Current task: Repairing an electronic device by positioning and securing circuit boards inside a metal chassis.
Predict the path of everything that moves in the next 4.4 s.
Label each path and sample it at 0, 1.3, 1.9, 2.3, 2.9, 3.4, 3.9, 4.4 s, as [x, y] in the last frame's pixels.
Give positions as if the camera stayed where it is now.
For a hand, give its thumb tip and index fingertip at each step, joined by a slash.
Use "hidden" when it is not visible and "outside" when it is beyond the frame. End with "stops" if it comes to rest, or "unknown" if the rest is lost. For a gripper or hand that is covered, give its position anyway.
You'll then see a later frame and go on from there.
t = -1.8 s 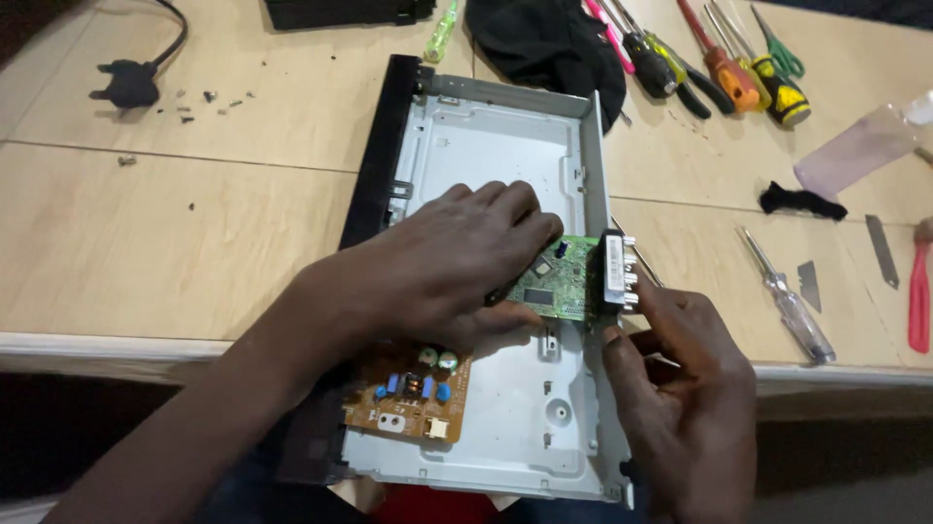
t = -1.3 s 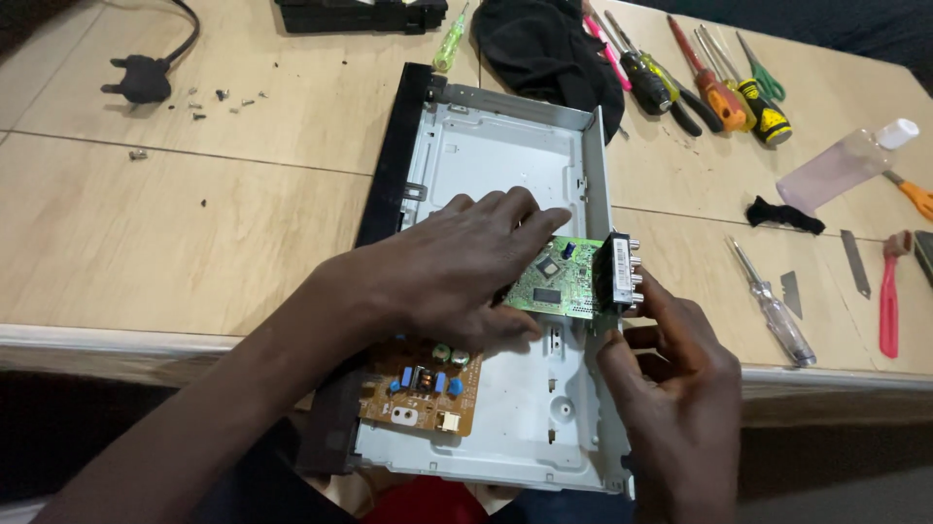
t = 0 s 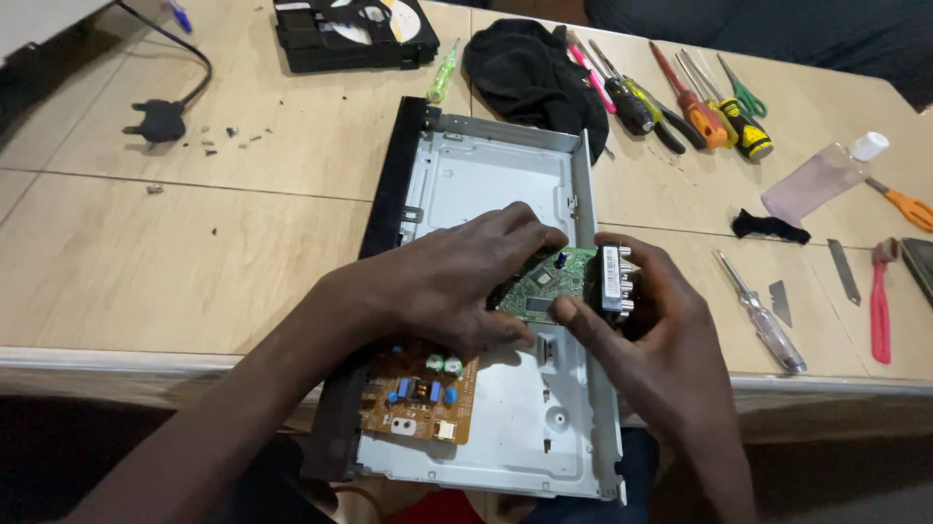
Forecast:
green circuit board with black connector block: [554, 284] [570, 298] [569, 299] [574, 286] [550, 286] [544, 287] [546, 293] [547, 295]
left hand: [531, 346]/[569, 246] [574, 335]/[643, 275] [587, 337]/[645, 274] [589, 339]/[636, 215] [473, 312]/[481, 274] [454, 296]/[480, 288] stops
right hand: [558, 302]/[590, 244] [603, 337]/[593, 290] [600, 334]/[597, 291] [590, 344]/[598, 297] [549, 297]/[591, 249] [536, 295]/[574, 258] [535, 299]/[588, 267] [541, 294]/[591, 287]

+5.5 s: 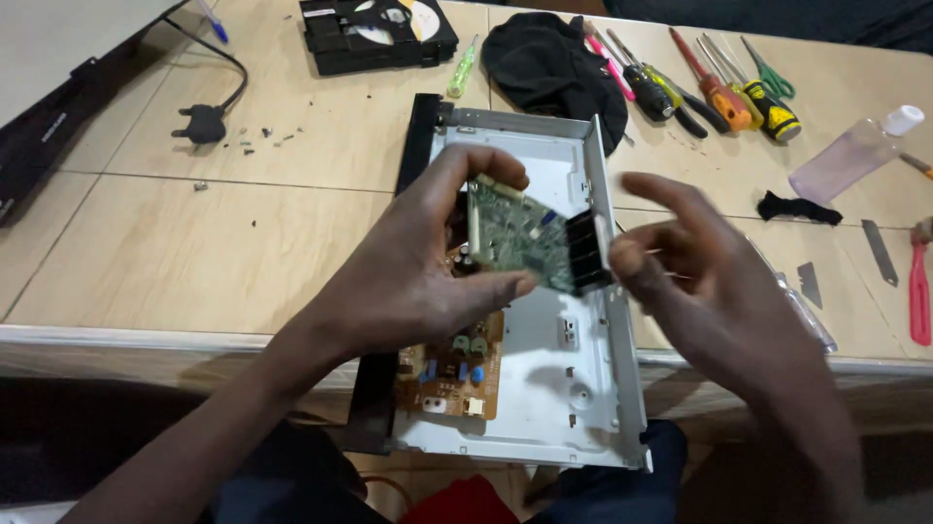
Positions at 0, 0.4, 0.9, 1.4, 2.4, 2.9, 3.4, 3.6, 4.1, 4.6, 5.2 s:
green circuit board with black connector block: [531, 240] [547, 266] [552, 270] [554, 268] [556, 278] [547, 277] [537, 263] [540, 257] [534, 255] [529, 259] [540, 272]
brown power supply circuit board: [455, 349] [455, 349] [455, 349] [455, 349] [455, 349] [455, 349] [461, 342] [461, 347] [464, 348] [467, 351] [477, 345]
left hand: [536, 282]/[519, 188] [530, 300]/[526, 227] [527, 303]/[536, 233] [527, 303]/[536, 233] [538, 317]/[539, 241] [504, 241]/[509, 192] [502, 313]/[477, 267] [504, 317]/[480, 267] [508, 320]/[481, 263] [509, 318]/[479, 272] [513, 315]/[499, 256]
right hand: [612, 252]/[620, 182] [615, 307]/[606, 280] [620, 306]/[607, 283] [617, 306]/[608, 284] [617, 323]/[624, 276] [596, 308]/[628, 219] [537, 297]/[505, 231] [537, 293]/[509, 233] [531, 284]/[508, 236] [542, 293]/[518, 246] [542, 316]/[514, 228]

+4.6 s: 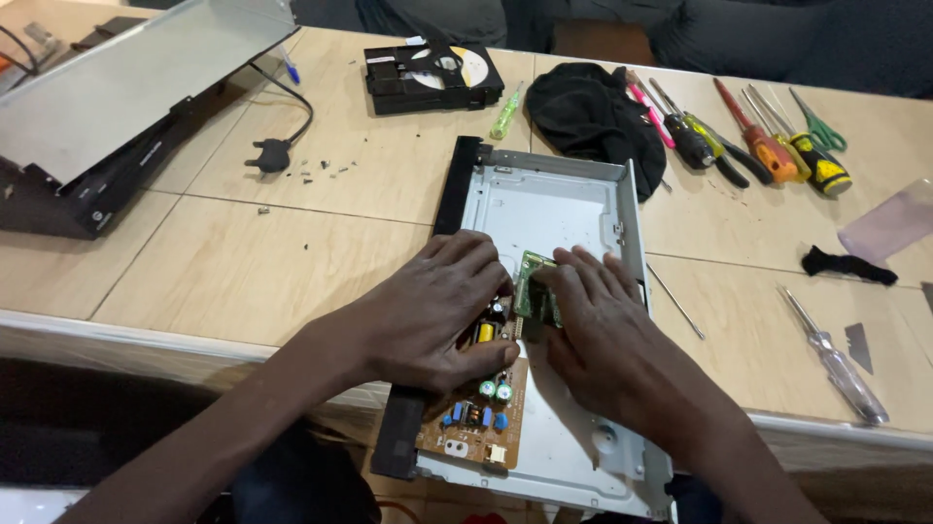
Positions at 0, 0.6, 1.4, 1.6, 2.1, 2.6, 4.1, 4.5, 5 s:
green circuit board with black connector block: [545, 298] [554, 313] [593, 320] [593, 320] [593, 320] [593, 320] [570, 308] stops
open metal chassis with black front panel: [534, 323] [534, 323] [551, 321] [553, 320] [551, 319] [549, 323] stops
left hand: [519, 356]/[495, 308] [523, 354]/[516, 293] [434, 466]/[402, 375] [432, 465]/[401, 375] [414, 461]/[392, 373] [431, 427]/[396, 359] [458, 428]/[397, 352] [540, 366]/[530, 274] [533, 349]/[541, 250]
right hand: [556, 333]/[535, 285] [554, 356]/[531, 268] [482, 429]/[490, 374] [482, 427]/[498, 383] [478, 422]/[508, 385] [570, 385]/[583, 305] [544, 342]/[528, 269] [549, 357]/[537, 258] [552, 342]/[547, 271]

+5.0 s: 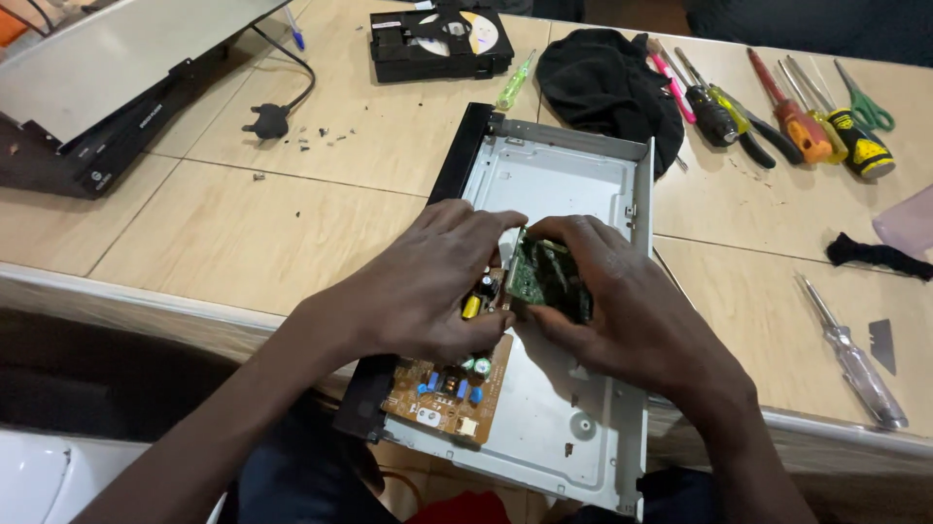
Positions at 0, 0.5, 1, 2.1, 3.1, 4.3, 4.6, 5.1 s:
green circuit board with black connector block: [557, 281] [555, 277] [554, 283] [553, 293] [568, 301] stops
open metal chassis with black front panel: [525, 300] [525, 300] [525, 300] [525, 300] [549, 296] [538, 300] [532, 307] [512, 302]
left hand: [509, 320]/[526, 218] [501, 316]/[508, 245] [500, 296]/[499, 271] [534, 322]/[507, 281] [398, 412]/[374, 344] [341, 456]/[348, 360] [380, 495]/[386, 417] [373, 433]/[383, 413]
right hand: [531, 314]/[530, 240] [532, 305]/[527, 247] [543, 317]/[524, 258] [528, 327]/[534, 283] [470, 459]/[479, 344] [480, 472]/[494, 340] [569, 423]/[566, 348] [828, 369]/[847, 345]

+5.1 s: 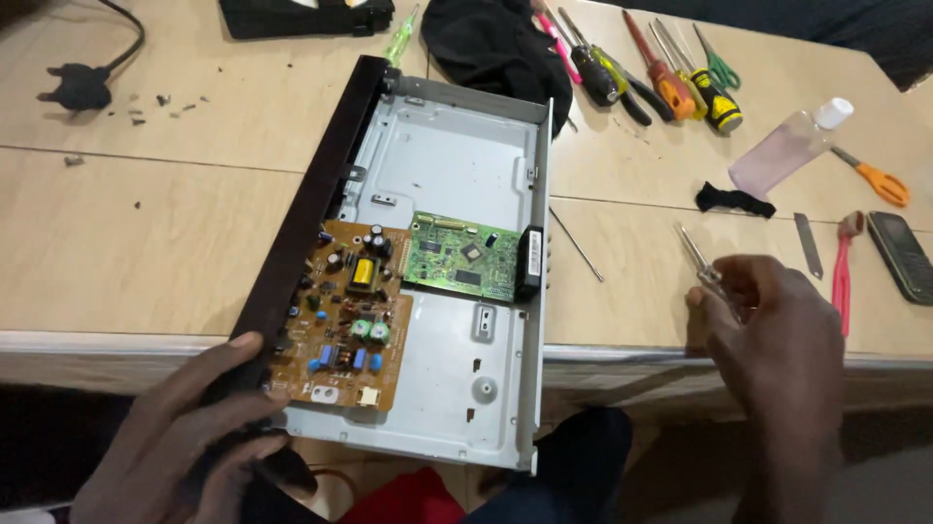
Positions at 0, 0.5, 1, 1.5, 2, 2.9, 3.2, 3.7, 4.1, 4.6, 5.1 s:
open metal chassis with black front panel: [420, 259] [415, 249] [399, 248] [402, 244] [412, 244] [463, 213] [474, 200] [503, 217] [522, 213] [531, 213] [532, 212]
clear-handled tester screwdriver: [714, 284] [569, 356] [313, 482] [278, 440] [308, 450] [439, 423] [453, 382] [455, 341] [480, 353] [512, 342] [499, 317]
left hand: [271, 419]/[280, 395] [243, 416]/[275, 368] [244, 413]/[255, 376] [246, 405]/[259, 372] [280, 396]/[283, 384] [332, 364]/[333, 330] [304, 325]/[306, 267] [185, 413]/[277, 248] unknown
right hand: [707, 291]/[720, 269] [536, 448]/[519, 407] [343, 453]/[334, 437] [330, 433]/[323, 423] [360, 441]/[341, 422] [450, 421]/[459, 384] [488, 339]/[478, 340] [456, 317]/[453, 321] [494, 289]/[514, 332] [508, 280]/[543, 326] [500, 260]/[538, 306]

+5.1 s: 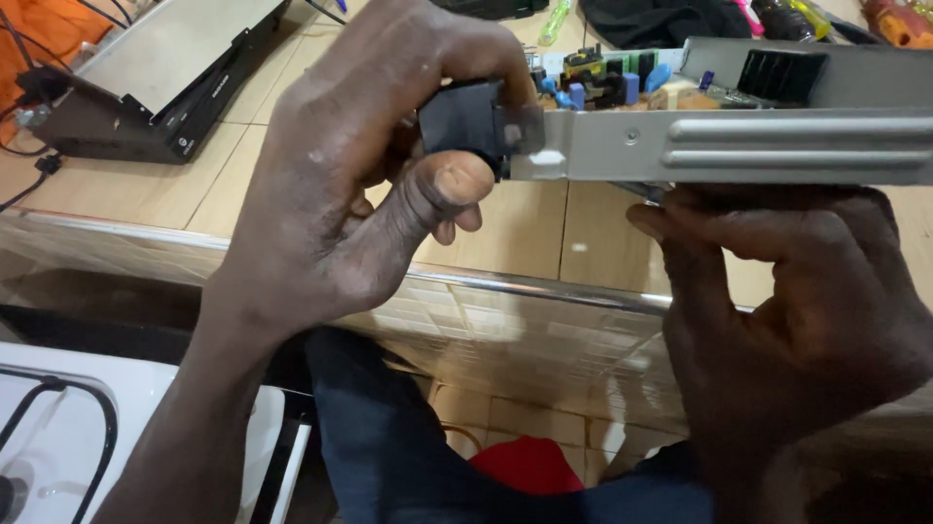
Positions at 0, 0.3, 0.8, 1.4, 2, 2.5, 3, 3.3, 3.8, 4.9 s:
open metal chassis with black front panel: [694, 111] [671, 111] [604, 146] [607, 147] [596, 145] [595, 151] [601, 145] [632, 114] [725, 28] [672, 55]
clear-handled tester screwdriver: [656, 195] [633, 207] hidden hidden [627, 341] [606, 337] [607, 365] [636, 265] [654, 132] [547, 208]
left hand: [470, 184]/[529, 103] [480, 206]/[540, 125] [481, 264]/[489, 220] [511, 288]/[520, 257] [539, 300]/[543, 252] [533, 303]/[553, 276] [537, 303]/[550, 270] [536, 231]/[536, 174] [575, 90]/[553, 16] [564, 154]/[542, 101]
right hand: [654, 175]/[692, 212] [648, 183]/[646, 217] [572, 278]/[583, 292] [595, 331]/[612, 316] [634, 337]/[638, 316] [609, 336]/[619, 324] [601, 370]/[601, 332] [647, 277]/[642, 239] [652, 138]/[658, 108] [540, 220]/[557, 190]

